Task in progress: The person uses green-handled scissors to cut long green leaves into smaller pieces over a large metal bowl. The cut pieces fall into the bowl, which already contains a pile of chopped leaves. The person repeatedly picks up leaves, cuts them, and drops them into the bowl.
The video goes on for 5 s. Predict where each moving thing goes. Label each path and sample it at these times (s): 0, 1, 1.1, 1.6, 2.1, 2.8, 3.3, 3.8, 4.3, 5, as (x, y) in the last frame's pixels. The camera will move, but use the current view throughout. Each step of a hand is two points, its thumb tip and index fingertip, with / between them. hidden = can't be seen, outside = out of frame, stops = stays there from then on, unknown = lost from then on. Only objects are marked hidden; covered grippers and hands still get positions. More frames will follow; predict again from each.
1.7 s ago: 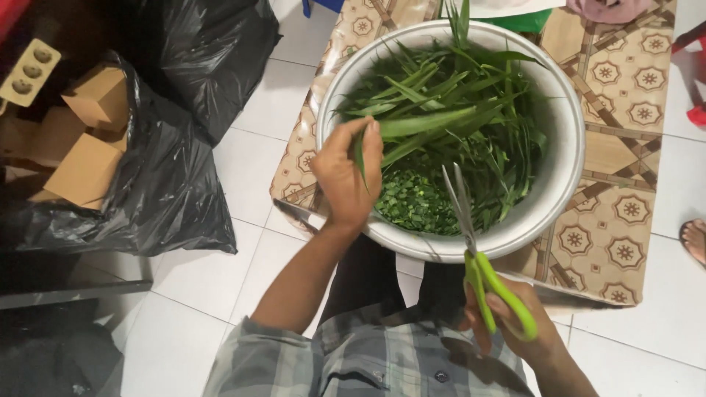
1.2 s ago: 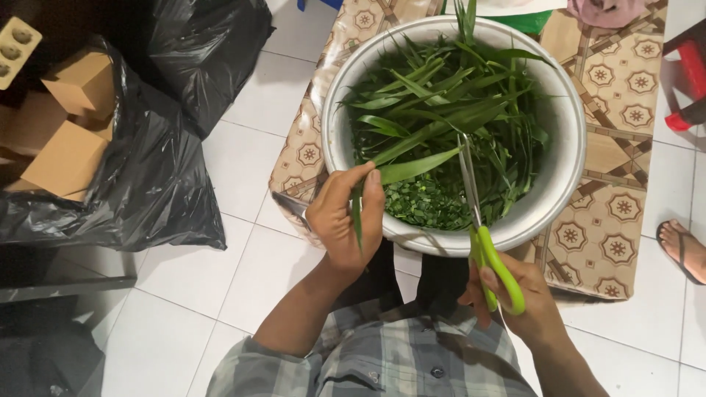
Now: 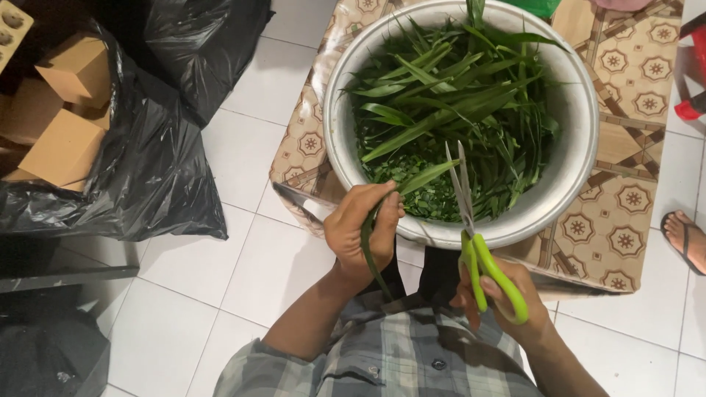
green-handled scissors: (471, 233) (465, 234) (464, 234) (461, 249) (462, 234) (463, 228) (459, 229) (460, 236) (458, 229) (454, 238)
long green leaf: (395, 194) (390, 210) (390, 210) (378, 202) (396, 216) (382, 199) (388, 209) (385, 205) stops
left hand: (394, 198)/(395, 187) (390, 218)/(385, 205) (390, 219)/(385, 205) (377, 212)/(372, 196) (395, 229)/(389, 210) (384, 202)/(385, 190) (396, 210)/(395, 198) (393, 208)/(392, 195) (396, 211)/(395, 195) (392, 207)/(390, 193)
right hand: (480, 283)/(465, 289) (474, 284)/(459, 289) (474, 283)/(460, 289) (479, 304)/(454, 302) (477, 287)/(457, 283) (479, 278)/(460, 289) (472, 275)/(456, 283) (481, 287)/(452, 286) (473, 279)/(453, 286) (475, 288)/(449, 287)

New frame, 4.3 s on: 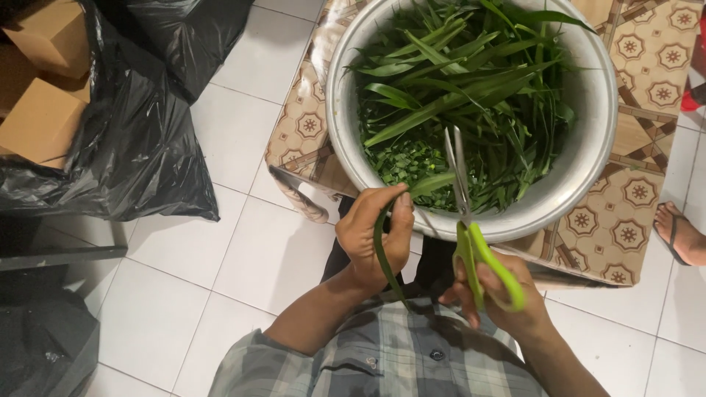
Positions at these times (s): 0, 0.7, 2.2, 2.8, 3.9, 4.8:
green-handled scissors: (466, 221) (462, 231) (467, 233) (465, 229) (462, 233) (462, 235)
left hand: (404, 202)/(404, 185) (400, 197)/(399, 182) (413, 207)/(411, 194) (406, 200)/(407, 188) (412, 197)/(415, 186) (420, 194)/(422, 183)
right hand: (481, 273)/(458, 279) (483, 283)/(455, 281) (485, 287)/(452, 277) (474, 281)/(454, 281) (482, 289)/(447, 277) (479, 288)/(451, 283)

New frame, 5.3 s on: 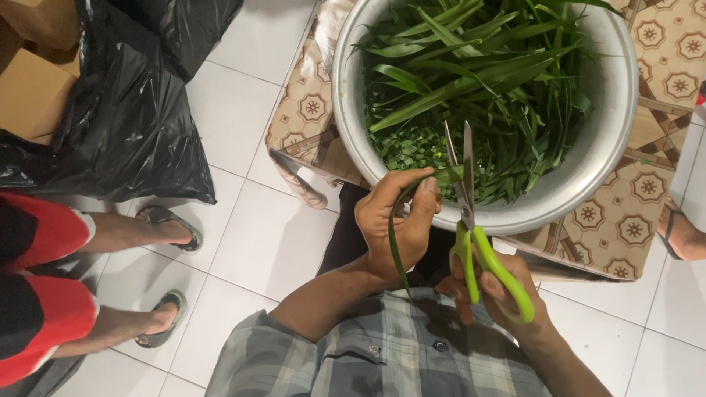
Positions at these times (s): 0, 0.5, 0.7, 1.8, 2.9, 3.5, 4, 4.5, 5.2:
long green leaf: (404, 195) (402, 189) (403, 194) (410, 182) stops
left hand: (431, 184)/(432, 172) (426, 181)/(429, 170) (433, 184)/(435, 173) (438, 187)/(438, 168) (414, 184)/(418, 174) (420, 184)/(424, 172) (421, 182)/(421, 170) (427, 182)/(429, 174) (428, 179)/(432, 178)
right hand: (484, 280)/(454, 273) (480, 284)/(450, 277) (479, 283)/(448, 273) (471, 277)/(454, 278) (476, 276)/(452, 263) (481, 283)/(451, 278) (478, 285)/(449, 283) (469, 277)/(451, 275) (465, 280)/(449, 281)

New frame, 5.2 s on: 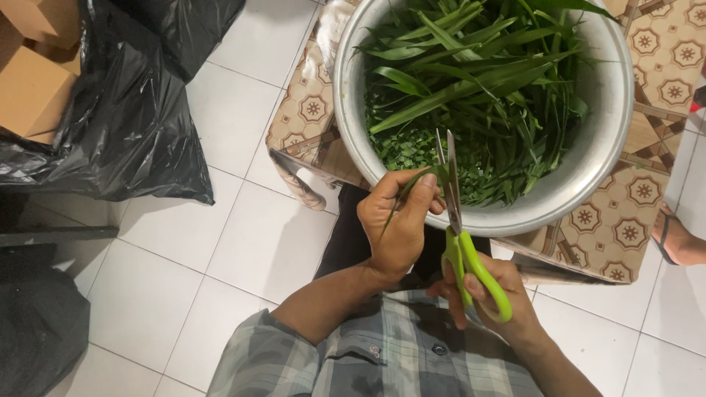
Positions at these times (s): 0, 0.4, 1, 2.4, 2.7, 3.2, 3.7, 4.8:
green-handled scissors: (457, 229) (465, 224) (466, 230) (476, 239) (471, 239) (472, 232) (466, 238) (460, 230)
long green leaf: (415, 180) (416, 176) (423, 176) (422, 173) (438, 188) (443, 190) (438, 179) (439, 177)
left hand: (429, 180)/(432, 179) (406, 183)/(407, 170) (411, 180)/(413, 170) (410, 184)/(407, 172) (429, 195)/(425, 184) (431, 198)/(429, 186) (424, 185)/(424, 173) (430, 181)/(431, 171)
right hand: (464, 280)/(448, 282) (471, 274)/(454, 273) (481, 284)/(453, 280) (494, 300)/(455, 285) (486, 296)/(456, 291) (480, 287)/(455, 284) (481, 293)/(449, 286) (462, 279)/(454, 284)

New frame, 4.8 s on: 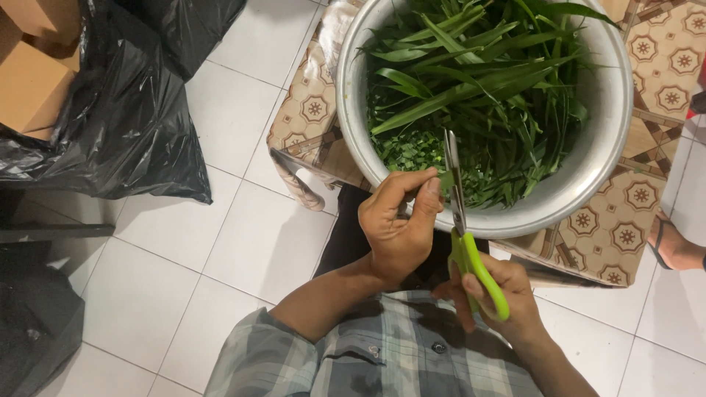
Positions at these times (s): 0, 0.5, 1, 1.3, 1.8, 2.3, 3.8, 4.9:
green-handled scissors: (461, 232) (460, 238) (516, 214) (560, 158) (557, 146) (555, 147) (471, 241) (458, 240)
long green leaf: (442, 179) (444, 175) (452, 184) (478, 196) (472, 196) (474, 198) (443, 172) (437, 176)
left hand: (434, 182)/(435, 172) (435, 180)/(436, 168) (443, 180)/(445, 174) (471, 190)/(473, 181) (444, 197)/(443, 173) (454, 199)/(459, 198) (426, 178)/(430, 180) (433, 181)/(436, 190)
right hand: (463, 281)/(455, 285) (472, 290)/(444, 284) (483, 267)/(476, 253) (473, 207)/(490, 189) (486, 197)/(503, 189) (485, 198)/(500, 188) (483, 295)/(461, 294) (458, 287)/(454, 289)

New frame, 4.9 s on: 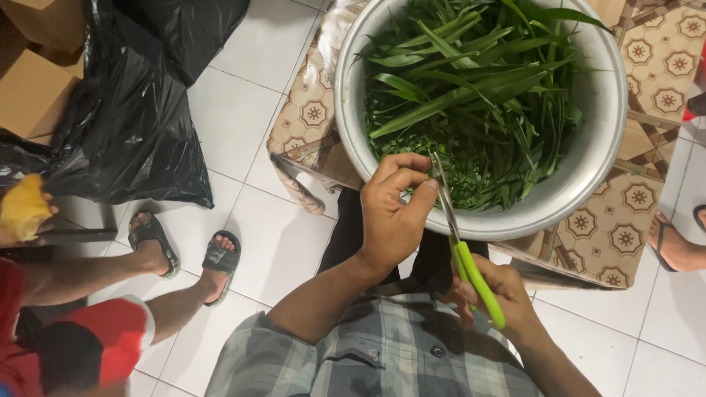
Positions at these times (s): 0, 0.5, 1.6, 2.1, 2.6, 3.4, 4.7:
green-handled scissors: (457, 240) (563, 200) (527, 147) (555, 149) (546, 145) (595, 203) (473, 233)
long green leaf: (435, 176) (456, 190) hidden hidden hidden hidden hidden
left hand: (431, 181)/(434, 190) (450, 193)/(456, 191) (426, 189)/(429, 175) unknown
right hand: (457, 287)/(454, 289) (494, 239)/(497, 229) (471, 195)/(487, 183) (491, 197)/(502, 188) (479, 197)/(494, 187) (557, 248)/(531, 245) (480, 285)/(466, 286)

